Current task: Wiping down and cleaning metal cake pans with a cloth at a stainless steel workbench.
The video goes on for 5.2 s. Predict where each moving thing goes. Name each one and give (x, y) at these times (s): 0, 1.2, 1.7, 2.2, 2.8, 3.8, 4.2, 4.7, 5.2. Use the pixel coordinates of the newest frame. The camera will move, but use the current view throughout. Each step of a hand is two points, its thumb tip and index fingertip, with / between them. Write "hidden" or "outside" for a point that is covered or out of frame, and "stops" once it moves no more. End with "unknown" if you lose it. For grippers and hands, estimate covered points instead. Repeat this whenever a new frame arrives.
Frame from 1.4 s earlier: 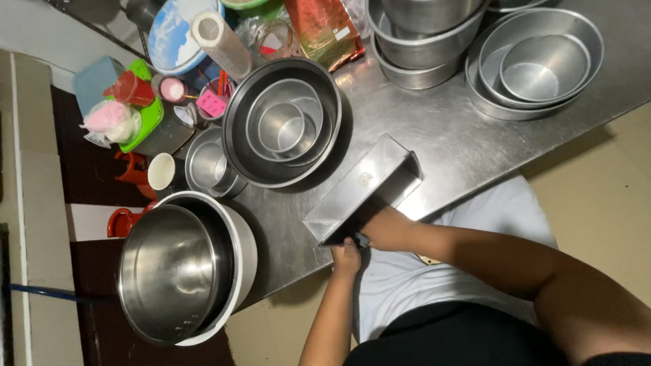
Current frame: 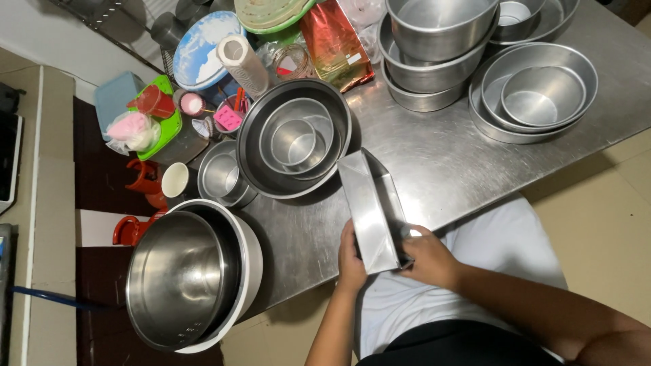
square metal cake pan: (374, 211) (381, 201) (366, 183) (363, 208) (404, 226) (393, 213) (389, 198) (400, 196) (405, 198)
gray cloth: (404, 258) (471, 136) (353, 233) (366, 163) (412, 193) (418, 235) (402, 207) (371, 208) (422, 168)
left hand: (380, 244)/(356, 218) (379, 243)/(356, 228) (377, 241)/(365, 222) (368, 245)/(348, 222) (365, 242)/(356, 222) (347, 236)/(341, 218) (357, 233)/(347, 215) (345, 230)/(357, 225) (371, 237)/(350, 208)
right hand: (394, 273)/(391, 254) (490, 143)/(472, 124) (358, 277)/(336, 252) (359, 201)/(352, 164) (395, 218)/(388, 179) (412, 268)/(400, 262) (391, 226)/(386, 217) (358, 244)/(334, 211) (413, 169)/(416, 140)

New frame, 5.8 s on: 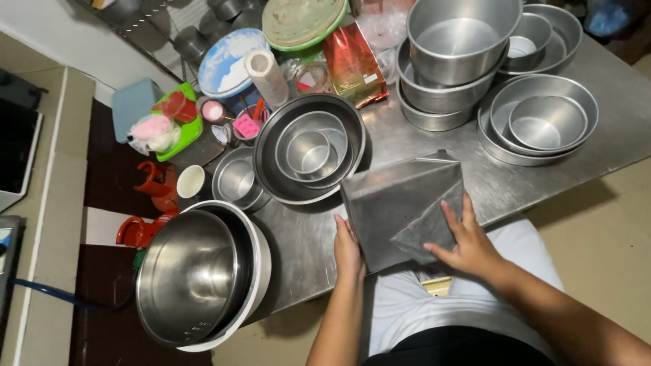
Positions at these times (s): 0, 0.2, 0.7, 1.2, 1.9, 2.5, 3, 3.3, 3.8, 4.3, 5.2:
square metal cake pan: (403, 213) (409, 211) (405, 227) (421, 220) (412, 223) (402, 215) (393, 216) (370, 220) (382, 229) (399, 232) (404, 236)
gray cloth: (432, 226) (433, 217) (421, 197) (424, 183) (417, 200) (387, 215) (426, 224) (403, 238) (333, 252) (351, 237) (356, 256)
left hand: (335, 217)/(363, 217) (348, 228)/(369, 247) (356, 249)/(384, 239) (369, 233)/(384, 244) (367, 241)/(379, 257) (403, 251)/(409, 240) (404, 231)/(391, 208) (392, 222)/(396, 204) (373, 242)/(384, 222) (378, 248)/(393, 229) (389, 217)/(408, 201)
right hand: (428, 250)/(443, 199) (427, 225)/(459, 184) (413, 222)/(412, 202) (421, 212)/(416, 195) (410, 230)/(406, 204) (390, 228)/(383, 206) (415, 237)/(406, 210) (401, 253)/(394, 225) (326, 254)/(324, 245) (346, 256)/(334, 235) (364, 314)/(334, 274)

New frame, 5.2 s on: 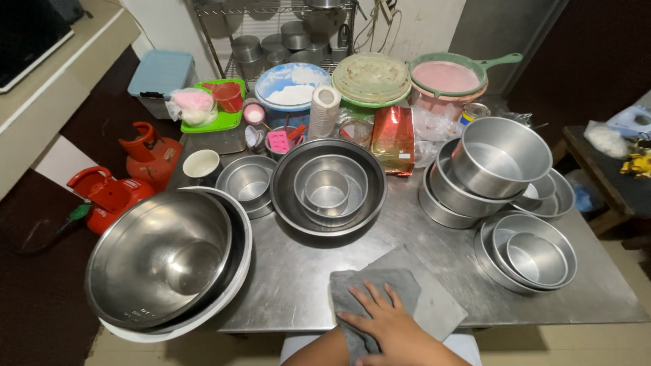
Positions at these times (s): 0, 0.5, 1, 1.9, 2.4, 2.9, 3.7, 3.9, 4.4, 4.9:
gray cloth: (371, 303) (423, 284) (440, 314) (420, 293) (384, 306) (428, 303) (405, 302) (392, 297) (419, 275) (431, 276)
left hand: (397, 279)/(416, 273) (402, 281)/(421, 273) (412, 292)/(431, 284) (419, 295)/(428, 280) (373, 335)/(355, 293) (347, 323)/(350, 288) (403, 285)/(416, 266) (386, 281)/(404, 264) (414, 278)/(422, 258) (426, 284)/(432, 267)
right hand: (361, 364)/(343, 311) (421, 294)/(420, 254) (441, 341)/(429, 275) (397, 310)/(397, 268) (380, 342)/(359, 297) (433, 344)/(402, 282) (399, 346)/(380, 279) (381, 341)/(364, 285) (410, 279)/(410, 250) (444, 276)/(443, 265)

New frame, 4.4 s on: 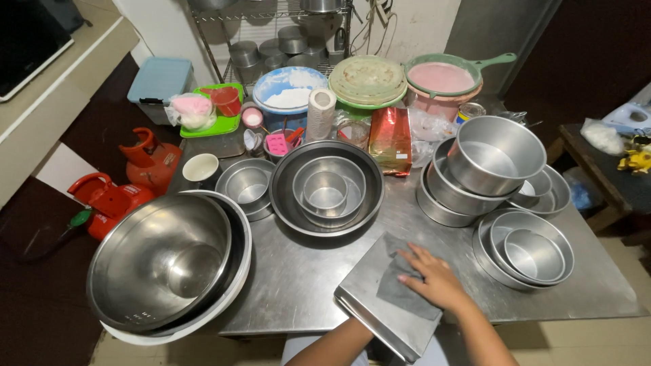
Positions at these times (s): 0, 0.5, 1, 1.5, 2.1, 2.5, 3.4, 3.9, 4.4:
square metal cake pan: (392, 297) (389, 296) (383, 294) (388, 288) (383, 290) (381, 288) (377, 293) (383, 291) (385, 285)
gray cloth: (409, 277) (421, 277) (409, 281) (385, 292) (411, 269) (380, 287) (399, 268) (376, 283) (396, 262)
left hand: (405, 279)/(413, 259) (417, 285)/(423, 267) (410, 304)/(413, 288) (405, 303)/(404, 290) (401, 280)/(414, 268) (379, 288)/(392, 278) (409, 292)/(407, 264) (355, 283)/(373, 265) (414, 296)/(412, 271)
right hand: (400, 281)/(400, 251) (434, 277)/(432, 265) (402, 298)/(398, 277) (363, 330)/(361, 290) (400, 272)/(408, 245) (358, 319)/(355, 283) (389, 272)/(393, 246) (353, 316)/(346, 277) (374, 276)/(375, 247)

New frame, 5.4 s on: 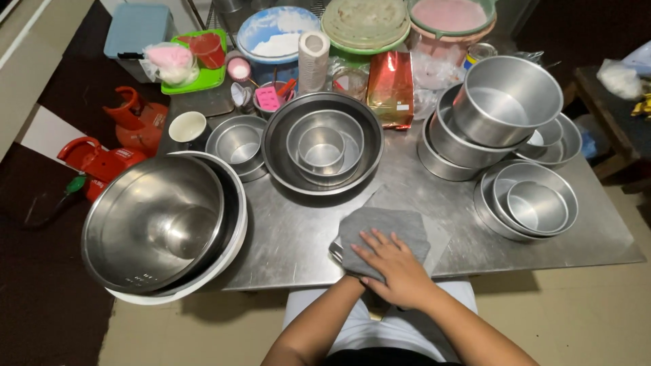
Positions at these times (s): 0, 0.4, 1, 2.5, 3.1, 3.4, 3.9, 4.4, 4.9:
square metal cake pan: (388, 244) (359, 254) (381, 238) (384, 249) (404, 275) (406, 257) (403, 303) (381, 303) (375, 270)
gray cloth: (382, 239) (391, 242) (384, 248) (398, 279) (457, 264) (473, 252) (433, 294) (422, 312) (483, 242)
left hand: (380, 242)/(392, 231) (371, 232)/(387, 225) (364, 248)/(381, 237) (406, 264)/(410, 237) (345, 294)/(372, 291) (331, 239)/(348, 228) (395, 296)/(377, 287) (352, 279)/(342, 282) (304, 247)/(312, 259)
right hand: (365, 282)/(353, 245) (374, 264)/(377, 229) (351, 301)/(357, 249) (382, 319)/(385, 280) (449, 257)/(441, 254) (464, 247)/(456, 242) (431, 300)/(427, 292) (446, 337)/(435, 323) (510, 237)/(477, 223)

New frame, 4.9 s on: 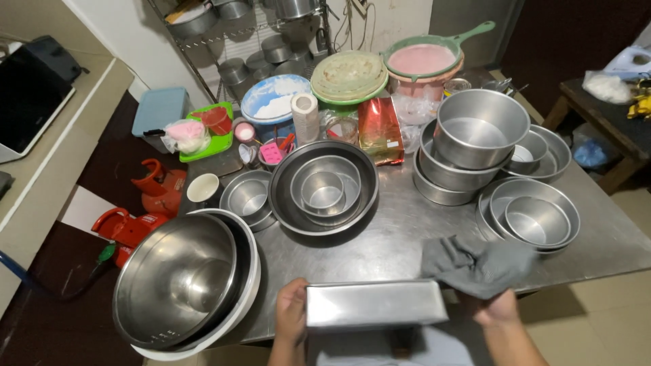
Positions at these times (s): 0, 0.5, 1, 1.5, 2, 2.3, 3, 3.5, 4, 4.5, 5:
square metal cake pan: (374, 305) (373, 300) (382, 321) (379, 322) (352, 317) (376, 287) (396, 303) (391, 295) (388, 286) (384, 284) (382, 279)
gray cloth: (476, 264) (451, 279) (467, 336) (454, 319) (450, 335) (453, 303) (441, 295) (473, 260) (439, 272) (429, 269) (432, 253)
left hand: (302, 288)/(312, 300) (292, 285)/(302, 281) (321, 283)/(340, 282) (317, 282)/(337, 282) (285, 283)/(315, 277) (270, 263)/(288, 248) (354, 285)/(343, 302) (333, 276)/(338, 292) (330, 272)/(340, 286) (335, 272)/(342, 289) (339, 272)/(341, 289)
right hand: (500, 256)/(468, 246) (443, 317)/(445, 291) (461, 354)/(433, 306) (448, 309)/(435, 294) (445, 350)/(428, 325) (441, 293)/(436, 294) (437, 273)/(437, 276) (514, 244)/(476, 233) (430, 290)/(423, 283) (426, 297)/(416, 278) (413, 279)/(422, 253)

